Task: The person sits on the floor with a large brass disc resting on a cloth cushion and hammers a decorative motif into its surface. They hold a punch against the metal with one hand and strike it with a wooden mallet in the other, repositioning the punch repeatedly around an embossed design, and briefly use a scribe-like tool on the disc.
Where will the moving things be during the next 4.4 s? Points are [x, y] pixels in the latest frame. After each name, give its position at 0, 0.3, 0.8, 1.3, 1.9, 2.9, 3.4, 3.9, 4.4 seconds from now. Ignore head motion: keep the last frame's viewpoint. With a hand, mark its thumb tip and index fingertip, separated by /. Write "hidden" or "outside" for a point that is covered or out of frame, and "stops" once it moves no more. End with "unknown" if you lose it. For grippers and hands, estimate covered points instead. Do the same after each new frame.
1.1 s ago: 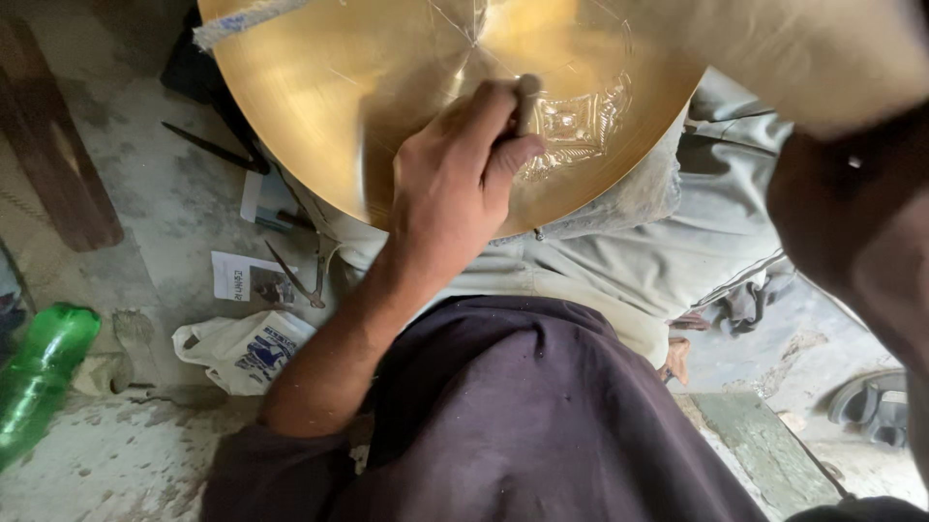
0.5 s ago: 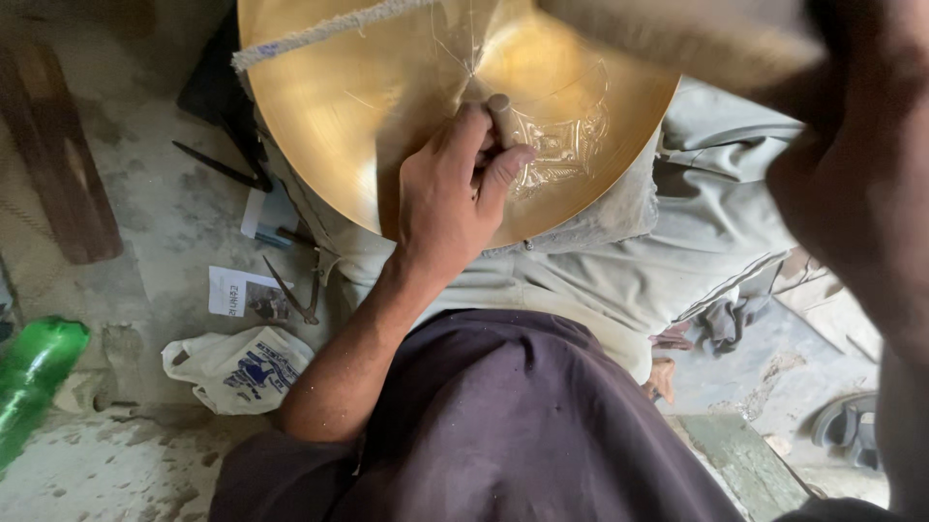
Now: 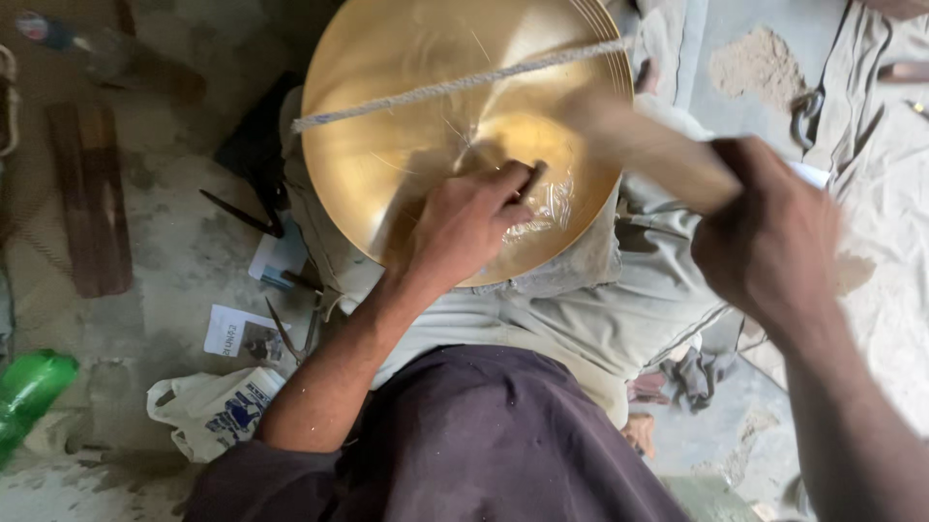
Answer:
wooden mallet: [668, 160] [699, 188] [762, 145] [643, 156] [550, 150] [671, 214] [729, 338] [730, 334] [777, 153]
metal punch: [530, 183] [501, 159] [536, 189] [505, 187] [460, 203] [525, 199] [270, 317] [398, 272] [506, 148]
left hand: [535, 211]/[521, 191] [517, 189]/[495, 170] [532, 219]/[528, 186] [516, 213]/[499, 192] [496, 214]/[472, 208] [525, 218]/[513, 192] [312, 315]/[290, 311] [447, 287]/[424, 267] [524, 170]/[506, 143]
right hand: [718, 201]/[712, 161] [739, 225]/[736, 196] [701, 228]/[726, 187] [697, 189]/[695, 144] [673, 174]/[624, 120] [707, 215]/[697, 194] [677, 340]/[707, 327] [677, 342]/[704, 329] [698, 248]/[771, 183]

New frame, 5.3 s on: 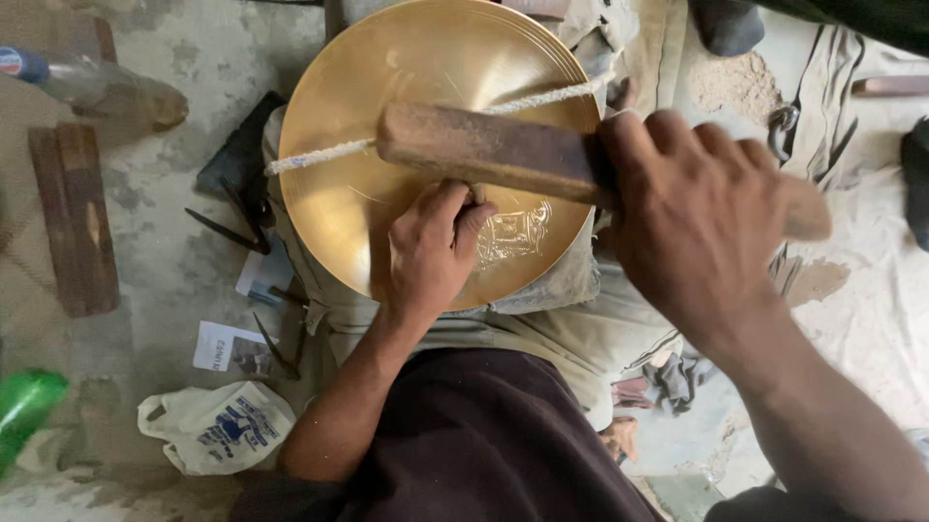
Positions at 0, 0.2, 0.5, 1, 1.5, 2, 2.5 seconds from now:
wooden mallet: [581, 165] [608, 110] [527, 132] [610, 138] [547, 155] [605, 190] [619, 177]
left hand: [496, 206]/[476, 197] [489, 205]/[470, 194] [487, 208]/[467, 195] [484, 213]/[466, 198] [482, 217]/[463, 205] [492, 221]/[476, 206] [489, 230]/[470, 215]
right hand: [620, 168]/[623, 145] [593, 168]/[622, 113] [589, 182]/[607, 138] [600, 189]/[622, 148] [599, 198]/[616, 177] [623, 230]/[642, 189] [673, 230]/[665, 189]

